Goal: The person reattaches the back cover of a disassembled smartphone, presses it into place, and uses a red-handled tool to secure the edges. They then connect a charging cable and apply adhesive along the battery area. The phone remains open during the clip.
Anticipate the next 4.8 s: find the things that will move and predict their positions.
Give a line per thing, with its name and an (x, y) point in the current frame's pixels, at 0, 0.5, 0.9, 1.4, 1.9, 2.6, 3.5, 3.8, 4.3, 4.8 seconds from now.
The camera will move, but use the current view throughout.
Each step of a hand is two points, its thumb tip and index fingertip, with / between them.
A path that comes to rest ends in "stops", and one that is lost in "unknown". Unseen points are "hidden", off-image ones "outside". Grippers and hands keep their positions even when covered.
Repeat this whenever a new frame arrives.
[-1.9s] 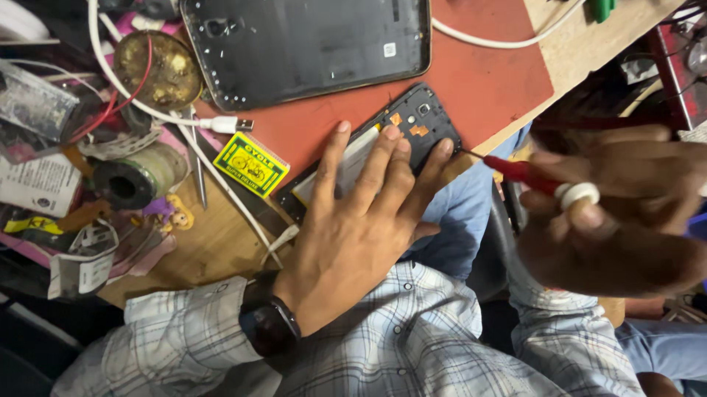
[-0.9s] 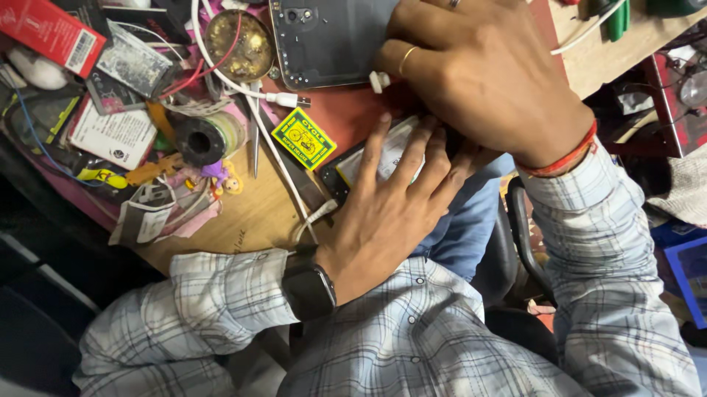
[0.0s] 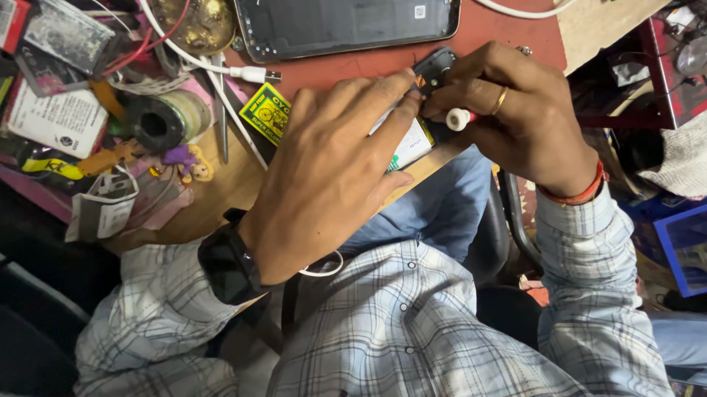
red-handled screwdriver: (468, 117) (476, 115) (496, 93) (586, 110) (536, 94) (525, 104) (485, 122) (486, 117) (490, 134) (491, 143)
open smartphone with exposed battery: (400, 132) (399, 133) (399, 130) (396, 119) stops
left hand: (408, 185)/(413, 100) (411, 187)/(411, 98) (409, 183)/(415, 97) (414, 180)/(418, 100) (411, 170)/(416, 97) (410, 166)/(413, 98) (417, 166)/(412, 96) (408, 172)/(412, 95) (401, 147)/(406, 94) (397, 147)/(406, 96)
right hand: (460, 120)/(438, 102) (474, 125)/(435, 103) (479, 89)/(477, 77) (589, 120)/(609, 74) (507, 108)/(596, 61) (478, 120)/(604, 88) (482, 133)/(559, 107) (508, 130)/(565, 110) (488, 158)/(540, 137) (504, 157)/(548, 147)

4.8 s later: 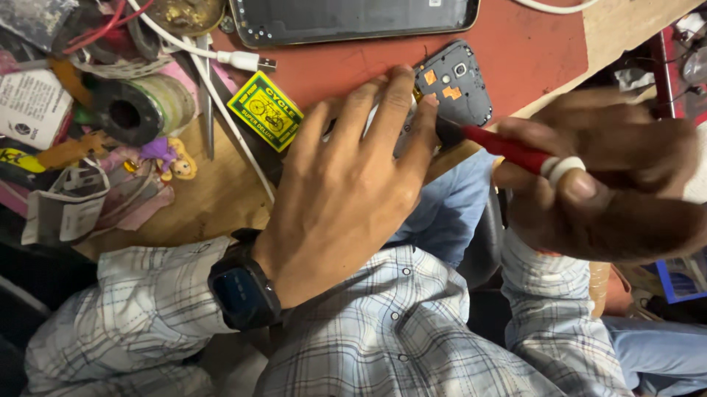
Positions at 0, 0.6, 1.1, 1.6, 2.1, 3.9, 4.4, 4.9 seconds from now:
red-handled screwdriver: (510, 150) (511, 150) (506, 143) (502, 156) (641, 171) hidden (521, 175) (499, 173)
open smartphone with exposed battery: (405, 116) (407, 114) (406, 114) (407, 117) (409, 132) (404, 126) stops
left hand: (403, 150)/(415, 93) (409, 153)/(415, 90) (399, 157)/(412, 95) (411, 155)/(428, 88) (412, 164)/(440, 123) (407, 174)/(437, 113) (401, 180)/(441, 114) (404, 182)/(438, 113)
right hand: (522, 165)/(580, 160) (473, 170)/(564, 175) (487, 166)/(578, 158) (486, 175)/(578, 180) (659, 189)/(676, 149) unknown

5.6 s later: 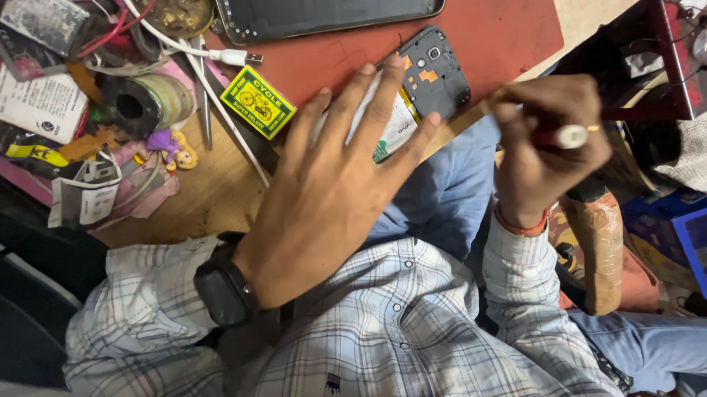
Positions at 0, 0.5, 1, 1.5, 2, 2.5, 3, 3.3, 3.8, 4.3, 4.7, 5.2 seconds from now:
red-handled screwdriver: (550, 138) (614, 193) (555, 163) (530, 127) (530, 120) (487, 126) (480, 148) (501, 147) (493, 142) (500, 136) (492, 121) (487, 137)
left hand: (386, 163)/(430, 104) (389, 169)/(424, 121) (394, 165)/(422, 122) (393, 163)/(418, 120) (397, 161)/(417, 119) (388, 165)/(416, 117) (389, 161)/(413, 115) (390, 162)/(411, 116) (392, 167)/(405, 86) (353, 172)/(364, 108) (375, 193)/(364, 117) (379, 203)/(363, 124)
right hand: (496, 98)/(506, 90) (636, 172)/(596, 127) (517, 148)/(612, 128) (481, 124)/(623, 104) (471, 126)/(602, 93) (443, 134)/(516, 86) (452, 176)/(524, 149) (465, 177)/(515, 153) (471, 175)/(544, 153) (457, 166)/(546, 152) (496, 145)/(536, 140) (482, 146)/(532, 148)

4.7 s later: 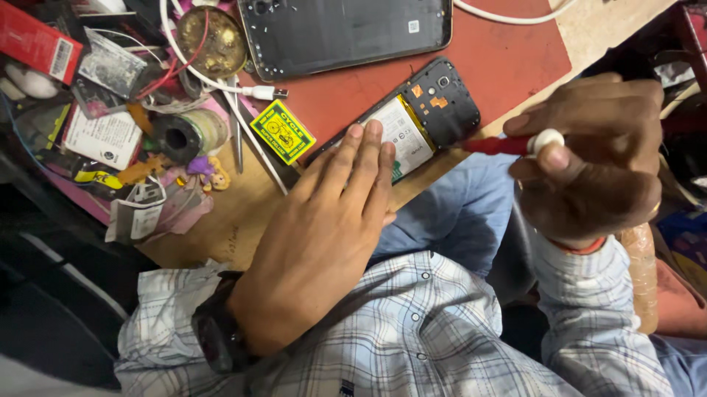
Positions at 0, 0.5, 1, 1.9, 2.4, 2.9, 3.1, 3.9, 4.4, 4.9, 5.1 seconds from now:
red-handled screwdriver: (499, 146) (493, 161) (480, 169) (486, 161) (494, 147) (486, 139) (499, 88) outside (493, 64) (492, 61) (504, 52)
open smartphone with exposed battery: (392, 135) (392, 133) (391, 134) (383, 130) (379, 128) (378, 129) (379, 131) (380, 129) (399, 130) stops
left hand: (391, 211)/(380, 142) (395, 221)/(380, 148) (402, 218)/(381, 152) (396, 174)/(405, 110) (396, 171)/(400, 106) (401, 173)/(401, 108) (402, 171)/(406, 108) (395, 175)/(402, 110) (393, 180)/(421, 109) stops
right hand: (504, 167)/(541, 164) (490, 169)/(535, 172) (477, 184)/(511, 182) (493, 175)/(535, 171) (479, 171)/(550, 151) (502, 137)/(540, 113) (480, 57)/(500, 13) outside (481, 65)/(471, 49) (490, 68)/(459, 42) (483, 65)/(460, 41)

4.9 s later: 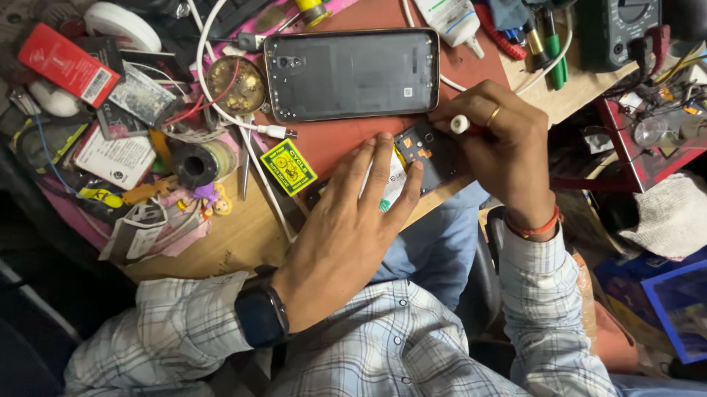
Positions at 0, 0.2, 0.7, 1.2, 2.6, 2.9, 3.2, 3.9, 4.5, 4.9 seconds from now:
red-handled screwdriver: (467, 127) (476, 121) (599, 109) (536, 106) (497, 117) (477, 114) (472, 121) (477, 114) (471, 122) (489, 112)
right hand: (465, 131)/(442, 110) (459, 128)/(442, 108) (560, 108)/(541, 110) (504, 107)/(597, 87) (468, 119)/(561, 70) (455, 112)/(526, 78) (481, 121)/(523, 112) (490, 113)/(534, 113) (466, 120)/(526, 121) (473, 120)/(542, 118)

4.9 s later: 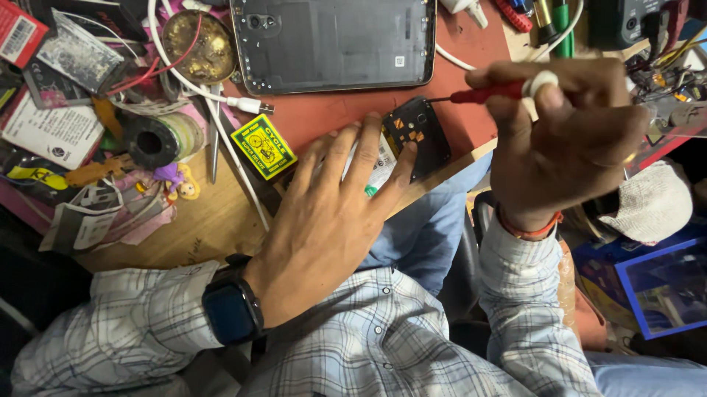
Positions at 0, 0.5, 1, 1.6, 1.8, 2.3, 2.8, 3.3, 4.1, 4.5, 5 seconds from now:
red-handled screwdriver: (488, 93) (489, 106) (485, 94) (471, 98) (480, 93) (481, 96) (469, 105) (550, 102) outside stops
open smartphone with exposed battery: (378, 160) (378, 159) (380, 157) (378, 158) (379, 160) (379, 160) (377, 166) (388, 172) (385, 171) (391, 139) (392, 200)
white charging cable: hidden hidden hidden hidden hidden hidden (306, 305) (306, 305) (312, 319) (372, 266) (410, 315)
left hand: (376, 198)/(403, 144) (380, 199)/(404, 146) (379, 199)/(405, 143) (375, 201)/(404, 144) (382, 199)/(409, 141) (380, 197)/(406, 142) (389, 202)/(405, 147) (399, 202)/(392, 106) (412, 201)/(382, 85) (404, 161)/(378, 63) (345, 183)/(409, 86)
right hand: (470, 100)/(548, 101) (478, 110)/(541, 109) (473, 110)/(531, 94) (467, 91)/(518, 98) (447, 100)/(525, 93) (449, 99)/(523, 95) (465, 92)/(517, 100) (571, 81)/(642, 94) (462, 176)/(466, 154) (412, 199)/(418, 158) (425, 230)/(411, 187)

